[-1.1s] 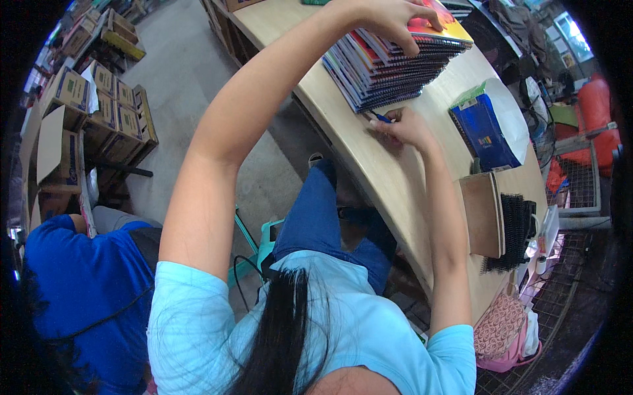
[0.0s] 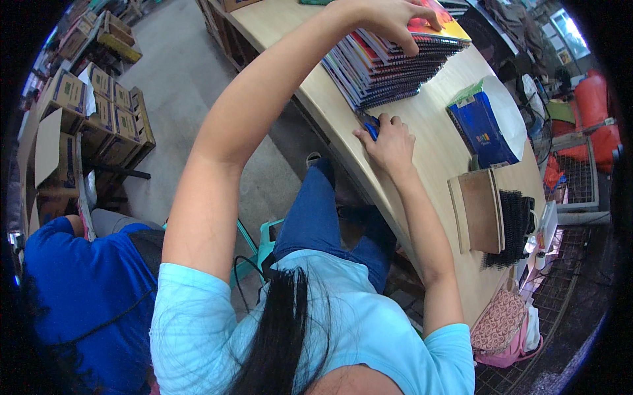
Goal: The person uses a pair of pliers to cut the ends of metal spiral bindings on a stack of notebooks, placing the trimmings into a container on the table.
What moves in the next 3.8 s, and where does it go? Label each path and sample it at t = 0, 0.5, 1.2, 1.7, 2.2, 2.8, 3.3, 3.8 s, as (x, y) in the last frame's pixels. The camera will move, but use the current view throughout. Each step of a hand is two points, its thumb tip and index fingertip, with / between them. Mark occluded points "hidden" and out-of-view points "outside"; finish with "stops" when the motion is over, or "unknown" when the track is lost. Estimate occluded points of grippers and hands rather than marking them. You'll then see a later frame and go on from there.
stack of spiral notebooks: (390, 56) (390, 60) (390, 57) (396, 38) (389, 58) (431, 43) (426, 12) (409, 7)
blue-handled pliers: (369, 124) (387, 129) (370, 122) (388, 120) (438, 125) stops
left hand: (408, 49)/(431, 19) (410, 52)/(432, 23) (409, 49)/(431, 22) (434, 44)/(443, 4) (321, 91)/(333, 61) (379, 64)/(382, 44) (384, 37)/(386, 21) (369, 27)/(370, 9)
right hand: (357, 132)/(382, 121) (364, 120)/(381, 135) (358, 133)/(382, 125) (379, 133)/(400, 123) (410, 115)/(386, 113) (437, 81)/(423, 76) (434, 45)/(434, 62) (519, 257)/(516, 258)

